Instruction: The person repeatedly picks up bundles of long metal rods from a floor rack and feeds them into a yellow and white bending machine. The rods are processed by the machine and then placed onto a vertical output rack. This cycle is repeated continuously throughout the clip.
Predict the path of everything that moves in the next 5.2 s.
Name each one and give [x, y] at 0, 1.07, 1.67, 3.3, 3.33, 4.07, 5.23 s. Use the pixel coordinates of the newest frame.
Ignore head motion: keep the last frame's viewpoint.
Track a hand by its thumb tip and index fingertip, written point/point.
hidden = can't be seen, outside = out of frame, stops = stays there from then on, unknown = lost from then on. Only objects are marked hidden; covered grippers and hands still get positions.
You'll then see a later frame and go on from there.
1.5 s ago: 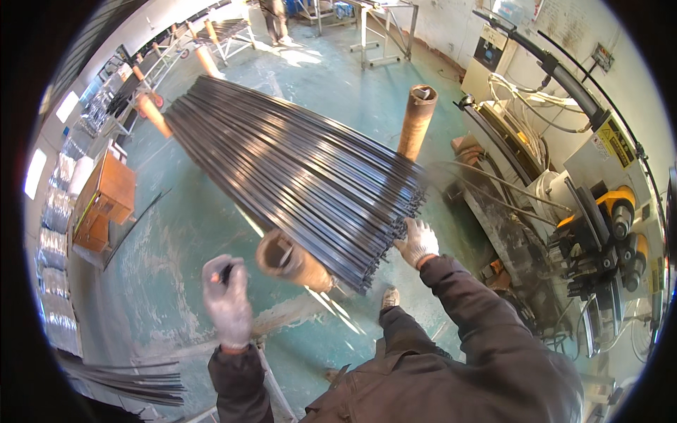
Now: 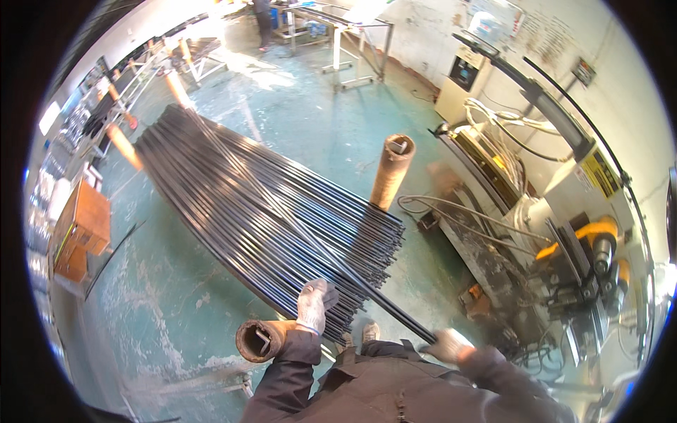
bundle of dark metal rods: [301, 231] [553, 283] [575, 283] [576, 281] [575, 281] [574, 249] [538, 301]
left hand: [324, 279]/[327, 281] [576, 234]/[574, 229] [532, 143]/[531, 151] [523, 159]/[527, 166] [523, 160]/[526, 167] [493, 129]/[499, 137] [438, 111]/[442, 119]
right hand: [422, 350]/[435, 346] [550, 374]/[555, 365] [587, 332]/[583, 328] [575, 314]/[568, 313] [572, 317]/[566, 317] [521, 323]/[517, 323] [502, 322]/[495, 324]

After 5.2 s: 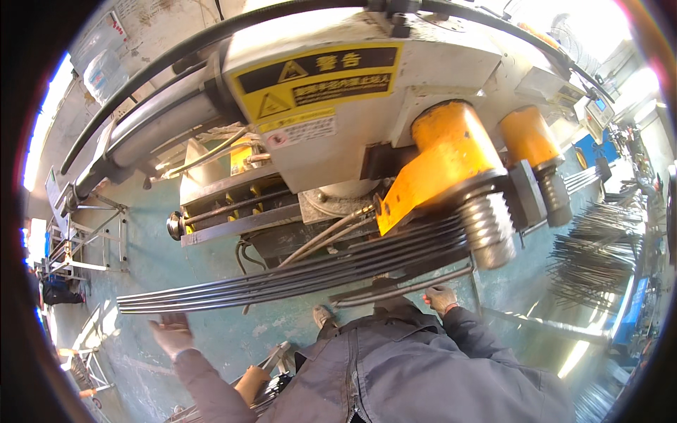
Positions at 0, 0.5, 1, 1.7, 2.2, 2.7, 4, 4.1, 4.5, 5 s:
bundle of dark metal rods: [439, 239] [412, 260] [486, 223] [477, 215] [468, 209] [510, 223] [524, 242] [528, 243] [537, 239] [540, 237]
left hand: [151, 315]/[160, 302] [292, 298]/[285, 292] [239, 283]/[250, 268] [186, 287]/[190, 266] unknown
right hand: [430, 290]/[427, 294] [449, 267]/[447, 269] [494, 247]/[491, 237] [508, 198]/[495, 192] [502, 184]/[490, 179] [507, 183]/[501, 173] [491, 193]/[494, 177] [493, 194]/[498, 178] [499, 195]/[500, 183] [504, 198]/[501, 192]

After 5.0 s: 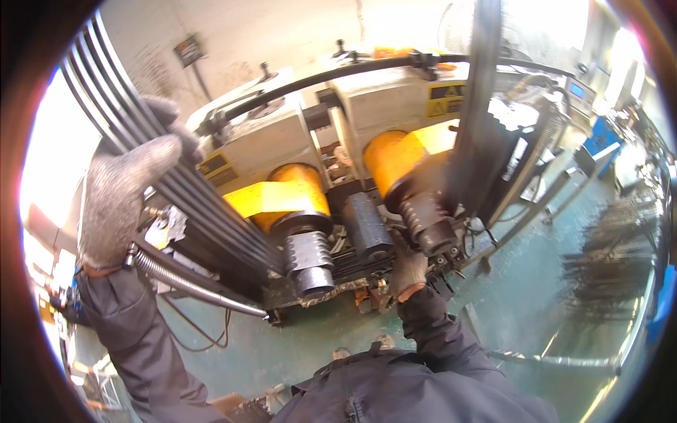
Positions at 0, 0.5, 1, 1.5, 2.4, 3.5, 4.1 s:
bundle of dark metal rods: [360, 266] [350, 258] [351, 262] [385, 373] hidden hidden hidden
left hand: [170, 144]/[174, 113] [170, 145]/[175, 111] [177, 160]/[184, 130] outside unknown
right hand: [393, 235]/[392, 229] [395, 234]/[393, 226] [402, 233]/[399, 225] [398, 273]/[393, 269] unknown

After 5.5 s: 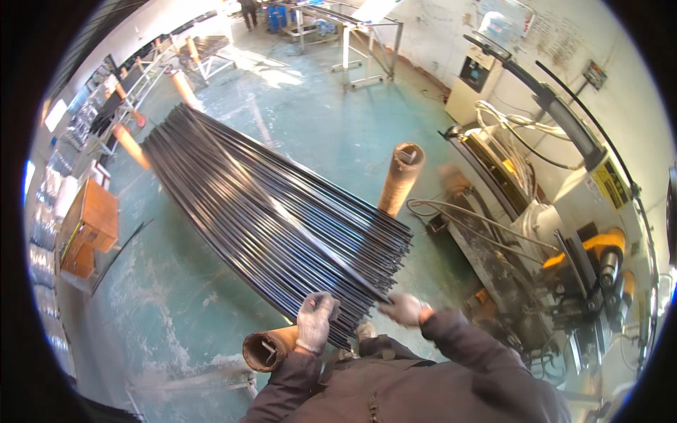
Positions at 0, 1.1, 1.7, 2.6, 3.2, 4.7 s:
bundle of dark metal rods: [280, 211] [522, 323] [580, 288] [584, 304] [587, 301] [552, 265]
left hand: [330, 299]/[331, 299] [477, 199]/[481, 191] [532, 153]/[529, 152] [533, 165]/[537, 171] [536, 177]/[538, 183] [452, 88]/[455, 92]
right hand: [378, 308]/[388, 311] [560, 394]/[564, 402] [591, 342]/[588, 338] [575, 318]/[573, 316] [586, 324]/[584, 321] [482, 363]/[479, 366]

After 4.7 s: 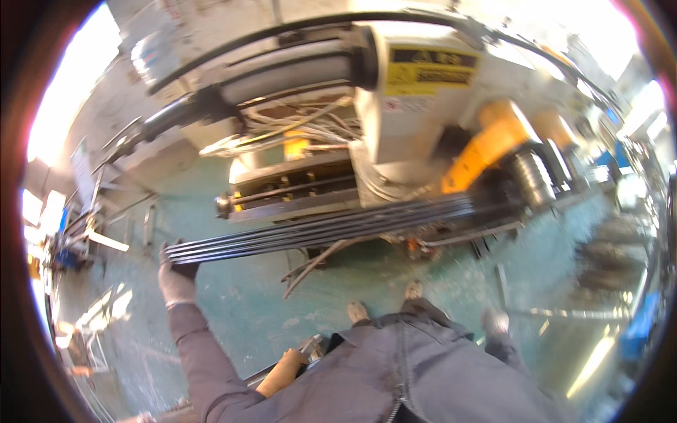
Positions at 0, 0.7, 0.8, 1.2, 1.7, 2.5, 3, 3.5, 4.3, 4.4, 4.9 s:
bundle of dark metal rods: [444, 209] [462, 240] [455, 241] [494, 214] [526, 192] [521, 185] [538, 184] [551, 194] [560, 196] [566, 196] [560, 198]
left hand: [161, 251]/[168, 240] [250, 274]/[262, 262] [293, 264]/[301, 257] [348, 238]/[353, 232] [347, 231]/[345, 221] [311, 164]/[303, 151] [465, 16]/[427, 5] [574, 52]/[561, 31] [596, 60]/[574, 38] [610, 53]/[585, 27] [591, 43]/[574, 18]
right hand: [484, 317]/[484, 320] [482, 272]/[480, 278] [482, 272]/[482, 274] [489, 254]/[488, 260] [538, 219]/[533, 218] [533, 183]/[522, 181] [538, 168]/[532, 163] [535, 167]/[525, 161] [537, 169]/[533, 161] [538, 170]/[536, 161] [531, 170]/[527, 166]

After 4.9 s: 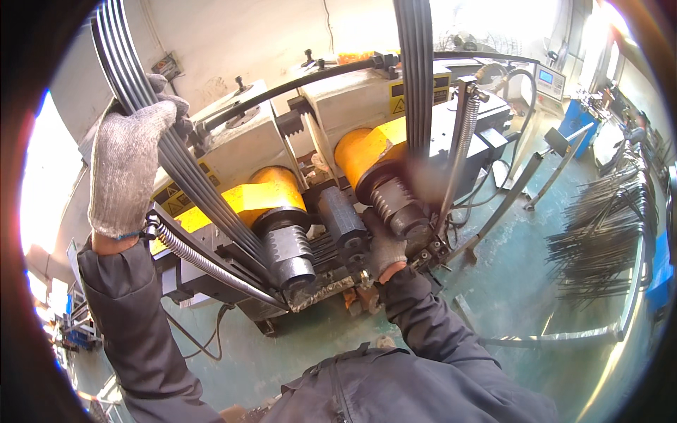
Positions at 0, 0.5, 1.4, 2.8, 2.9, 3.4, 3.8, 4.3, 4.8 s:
bundle of dark metal rods: [338, 266] [338, 252] [337, 250] outside hidden hidden hidden hidden hidden
left hand: [161, 108]/[161, 89] [169, 168]/[172, 140] [173, 167]/[169, 139] unknown
right hand: [362, 221]/[362, 216] [367, 227]/[365, 223] [367, 228]/[361, 220] outside outside unknown

